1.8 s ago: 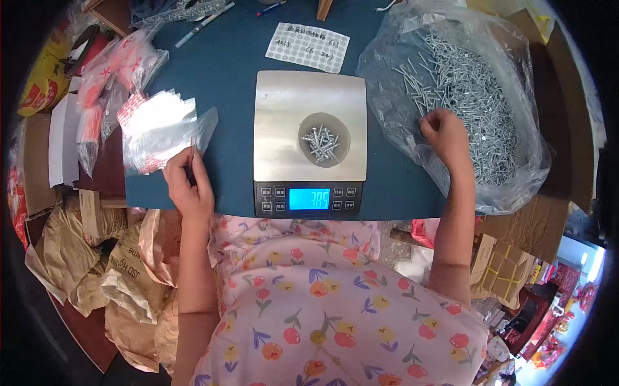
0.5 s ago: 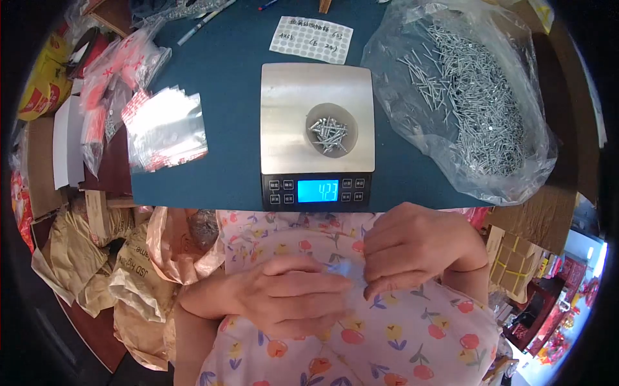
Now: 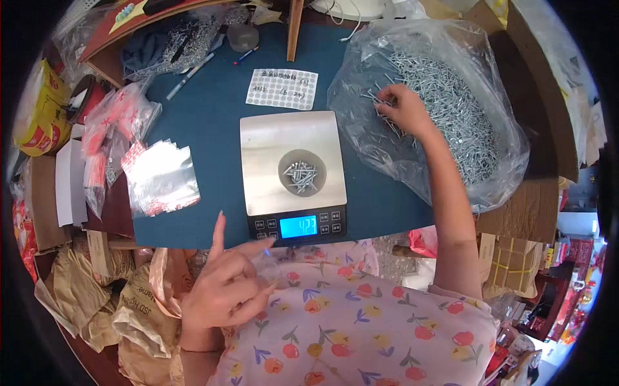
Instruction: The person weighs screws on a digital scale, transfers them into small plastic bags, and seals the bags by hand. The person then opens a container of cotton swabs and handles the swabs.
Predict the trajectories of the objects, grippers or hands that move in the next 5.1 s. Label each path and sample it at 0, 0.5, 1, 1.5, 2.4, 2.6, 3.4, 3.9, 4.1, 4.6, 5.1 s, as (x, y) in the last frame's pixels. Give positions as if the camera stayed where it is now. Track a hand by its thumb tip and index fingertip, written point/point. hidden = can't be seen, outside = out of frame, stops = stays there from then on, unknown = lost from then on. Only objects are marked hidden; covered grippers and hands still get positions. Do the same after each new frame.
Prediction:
small clear zip bag: (265, 268) (299, 304) (291, 301) (266, 287) (216, 255) (217, 250) (196, 204) (208, 208) (212, 209) stops
left hand: (267, 287)/(254, 295) (304, 322)/(322, 292) (307, 318)/(309, 303) (287, 304)/(286, 275) (237, 253)/(225, 230) (237, 244)/(228, 227) (212, 193)/(203, 180) (224, 197)/(210, 183) (227, 198)/(213, 184) stops
right hand: (380, 106)/(382, 99) (386, 99)/(392, 97) (313, 158)/(315, 150) (336, 149)/(331, 139) (365, 145)/(363, 139) (377, 147)/(378, 140) (324, 175)/(317, 161) (307, 180)/(298, 169) (312, 183)/(300, 169) (372, 143)/(360, 126) (303, 354)/(285, 358)

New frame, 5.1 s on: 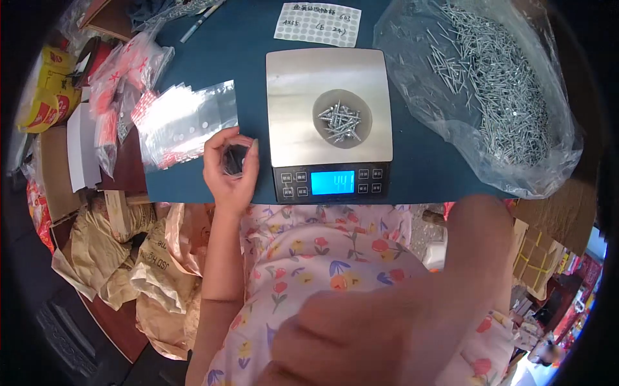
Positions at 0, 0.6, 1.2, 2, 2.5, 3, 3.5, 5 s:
small translucent plastic cup: (342, 119) (342, 119) (342, 119) (328, 150) (344, 108) stops
small clear zip bag: (234, 159) (237, 160) (221, 161) (241, 163) (261, 164) (312, 195) (331, 230) hidden
bunch of silver screws: (339, 122) (339, 122) (339, 122) (298, 148) (267, 168) (298, 194) (330, 220) hidden
left hand: (253, 146)/(233, 129) (255, 147)/(237, 128) (243, 148)/(221, 127) (342, 154)/(332, 100) (311, 175)/(272, 118) (305, 193)/(311, 177) (322, 223)/(327, 208) (209, 226)/(206, 219)
right hand: (323, 359)/(301, 367) (345, 365)/outside (396, 191)/(391, 126) (338, 162)/(289, 122) (345, 150)/(340, 84) (348, 197)/(337, 181) (359, 212)/(374, 206) (489, 90)/(502, 76)

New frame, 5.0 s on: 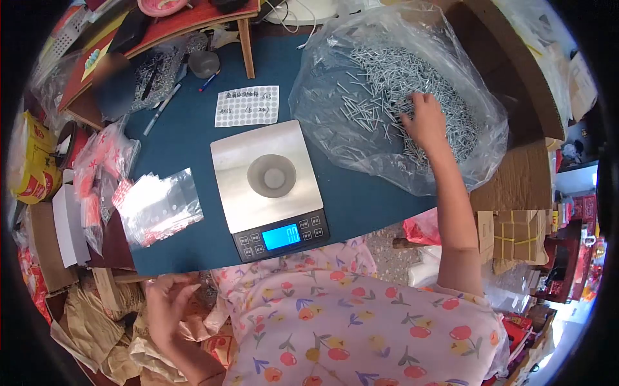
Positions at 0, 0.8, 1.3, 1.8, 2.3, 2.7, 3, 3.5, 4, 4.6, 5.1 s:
small clear zip bag: (178, 198) (178, 198) (178, 198) (178, 198) (178, 198) (178, 198) (183, 199) (183, 204) (260, 262) (239, 264) (240, 258)
bunch of silver screws: hidden hidden hidden (387, 103) (282, 146) (268, 180) stops
left hand: (192, 288)/(188, 282) (194, 261)/(191, 255) (202, 256)/(198, 250) (198, 257)/(196, 253) (200, 257)/(199, 251) (190, 235)/(189, 223) (185, 226)/(185, 215) (170, 234)/(170, 219) (267, 277)/(263, 274) (250, 286)/(223, 295) (247, 288)/(238, 286)
right hand: (402, 114)/(411, 96) (387, 127)/(399, 109) (375, 140)/(379, 122) (383, 109)/(376, 100) (286, 149)/(272, 143) (303, 142)/(293, 133) (346, 115)/(351, 98) (360, 115)/(358, 105) (309, 200)/(296, 184) (362, 115)/(364, 113) (319, 135)/(313, 125)

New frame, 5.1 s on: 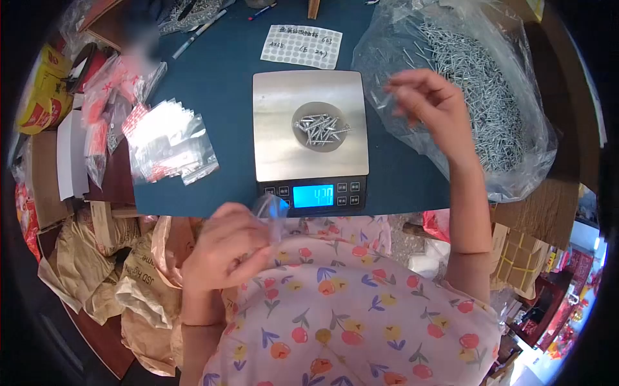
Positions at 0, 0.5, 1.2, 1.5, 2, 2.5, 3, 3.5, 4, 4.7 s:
small translucent plastic cup: (320, 126) (320, 126) (326, 163) (337, 147) (315, 135) stops
small clear zip bag: (270, 216) (219, 189) (309, 178) (296, 164) (293, 197) (308, 228) (244, 225) hidden hidden hidden
bunch of silver screws: (319, 129) (319, 129) (321, 171) (293, 166) (294, 200) (268, 211) (246, 221) hidden hidden hidden
bunch of silver screws: hidden hidden hidden hidden hidden hidden hidden (415, 96) (442, 90) (366, 106)
left hand: (268, 252)/(258, 248) (222, 215)/(213, 215) (304, 191)/(312, 184) (294, 188)/(299, 182) (283, 213)/(281, 205) (303, 240)/(302, 234) (226, 249)/(214, 245) (206, 220)/(199, 202) (204, 211)/(200, 198) (217, 210)/(211, 198)
right hand: (394, 95)/(388, 82) (364, 135)/(361, 90) (341, 180)/(297, 154) (353, 164)/(318, 123) (333, 192)/(330, 172) (323, 238)/(328, 227) (372, 168)/(370, 128) (409, 110)/(409, 84) (436, 93)/(435, 81) (377, 116)/(363, 101)

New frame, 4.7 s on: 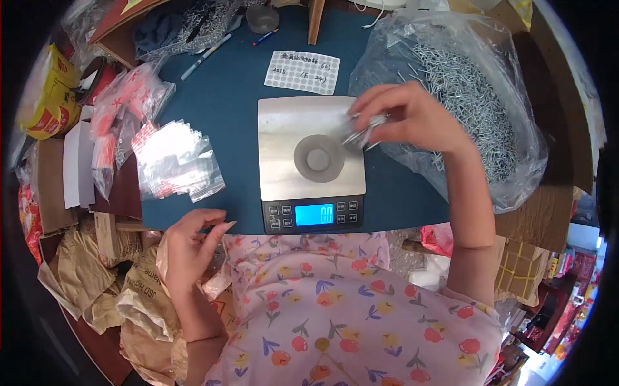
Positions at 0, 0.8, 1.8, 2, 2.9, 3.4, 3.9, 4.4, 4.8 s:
small translucent plastic cup: (319, 158) (319, 158) (319, 158) (319, 158) (319, 158) (319, 158) (319, 158) (327, 206) (331, 216)
small clear zip bag: (202, 176) (202, 176) (220, 172) (226, 171) (336, 294) (313, 258) (291, 238) (304, 214) (308, 221)
bunch of silver screws: (362, 130) (311, 159) (311, 159) (311, 159) (311, 159) (311, 159) (311, 159) (318, 208) (308, 217)
left hand: (224, 227)/(219, 215) (233, 225)/(228, 214) (202, 189)/(205, 179) (202, 194)/(207, 179) (318, 321)/(328, 317) (303, 293)/(302, 285) (295, 268)/(293, 262) (306, 232)/(313, 224) (305, 234)/(318, 226)
right hand: (371, 140)/(359, 127) (308, 149)/(296, 135) (416, 100)/(409, 90) (376, 116)/(362, 103) (353, 321)/(358, 305) (354, 204)/(347, 160) (320, 199)/(315, 125) (336, 227)/(302, 197) (356, 228)/(297, 205)

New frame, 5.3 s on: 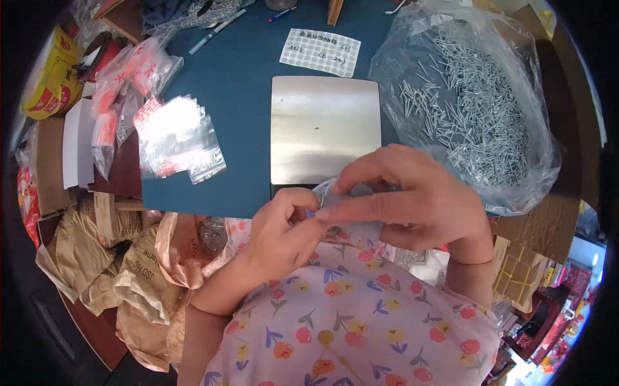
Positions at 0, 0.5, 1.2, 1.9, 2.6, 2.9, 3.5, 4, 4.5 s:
small translucent plastic cup: (352, 214) (337, 148) stops
small clear zip bag: (316, 210) (315, 201) (335, 249) (222, 264) hidden hidden hidden hidden hidden
bunch of silver screws: (320, 207) (314, 207) (256, 245) (220, 268) hidden hidden hidden hidden hidden
bunch of silver screws: hidden hidden hidden hidden hidden hidden (450, 92) (371, 120) (342, 139)
left hand: (321, 224)/(332, 218) (306, 222)/(308, 218) (329, 263)/(333, 254) (208, 259)/(211, 253) (229, 235)/(223, 210) (236, 229)/(236, 207) (329, 175)/(305, 118) (335, 171)/(348, 88) (277, 166)/(275, 113)
right hand: (381, 222)/(326, 211) (354, 170)/(351, 120) (345, 264)/(360, 254) (455, 152)/(463, 139) (452, 121)/(464, 99) (425, 114)/(437, 85) (444, 99)/(443, 85) (376, 129)/(364, 108) (392, 111)/(380, 107)

